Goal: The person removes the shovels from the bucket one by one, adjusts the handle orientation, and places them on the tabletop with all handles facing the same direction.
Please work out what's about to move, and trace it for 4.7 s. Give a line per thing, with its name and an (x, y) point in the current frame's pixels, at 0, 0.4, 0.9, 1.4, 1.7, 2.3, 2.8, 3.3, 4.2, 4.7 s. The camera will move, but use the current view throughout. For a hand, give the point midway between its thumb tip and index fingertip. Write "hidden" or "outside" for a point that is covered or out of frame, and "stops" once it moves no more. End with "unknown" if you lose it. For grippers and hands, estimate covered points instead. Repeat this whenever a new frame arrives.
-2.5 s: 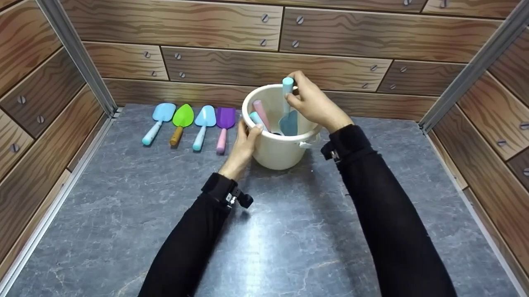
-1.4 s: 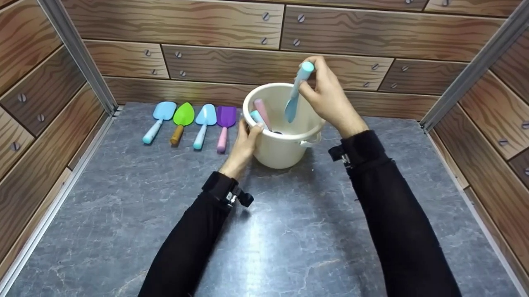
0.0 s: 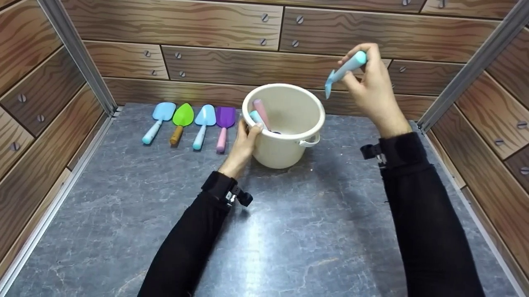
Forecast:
light blue pointed shovel: (341, 73) (350, 82) (354, 96) (354, 109) (353, 114) (351, 121) (351, 123) (349, 128) (340, 134) (335, 133)
right hand: (350, 72) (358, 80) (363, 94) (363, 106) (362, 111) (360, 119) (360, 121) (358, 125) (344, 143) (340, 148)

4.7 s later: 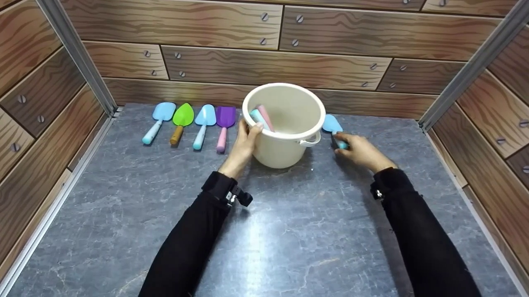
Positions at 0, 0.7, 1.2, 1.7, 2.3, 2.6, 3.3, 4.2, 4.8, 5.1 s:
light blue pointed shovel: (336, 133) (334, 133) (329, 124) stops
right hand: (340, 147) (338, 151) (342, 140) (343, 122) (334, 109) (329, 104) (310, 104) (283, 113) (274, 117) (271, 120)

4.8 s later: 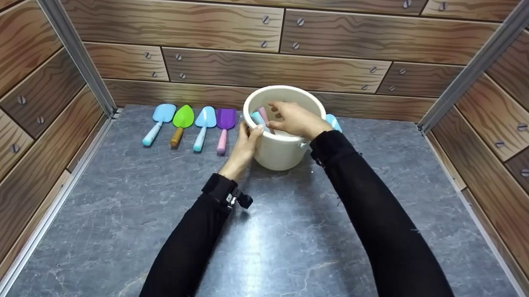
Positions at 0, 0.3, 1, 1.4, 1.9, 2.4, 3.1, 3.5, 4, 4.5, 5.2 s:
light blue square shovel: (260, 121) (260, 121) (260, 121) (260, 124) (270, 121) (277, 120) (288, 114) (294, 105) (301, 90) (317, 77) (343, 74)
right hand: (275, 120) (272, 122) (269, 129) (268, 131) (274, 125) (279, 116) (291, 104) (298, 93) (309, 80) (328, 68) (356, 66)

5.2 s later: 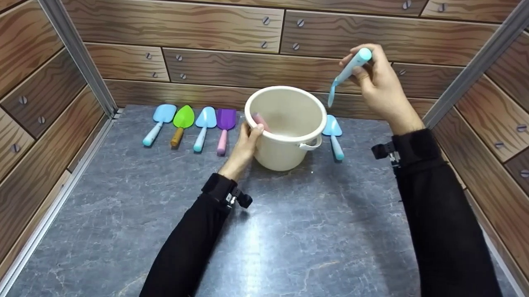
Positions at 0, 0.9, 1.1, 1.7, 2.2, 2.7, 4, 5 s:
light blue square shovel: (343, 75) (354, 102) (356, 108) (359, 118) (361, 123) (363, 125) (356, 133) (364, 137)
right hand: (355, 67) (361, 99) (361, 105) (363, 117) (366, 123) (366, 125) (357, 138) (369, 151)

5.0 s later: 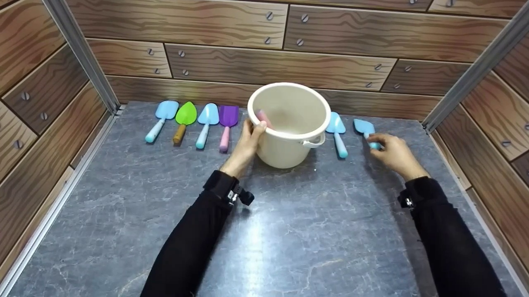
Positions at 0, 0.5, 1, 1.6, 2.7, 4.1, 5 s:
light blue square shovel: (368, 134) (359, 134) (357, 133) (355, 128) stops
right hand: (373, 149) (367, 153) (363, 153) (360, 143) (342, 112) (295, 115) (279, 123)

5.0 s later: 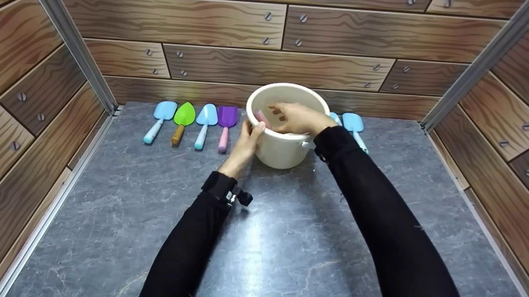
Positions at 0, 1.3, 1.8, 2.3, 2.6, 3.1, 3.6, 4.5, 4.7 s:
purple shovel with pink handle: (264, 120) (272, 119) (276, 114) (280, 109) (285, 107) (294, 98) (306, 86) (345, 64) (354, 65)
right hand: (278, 124) (277, 118) (282, 106) (288, 99) (294, 95) (305, 84) (321, 72) (366, 51) (376, 53)

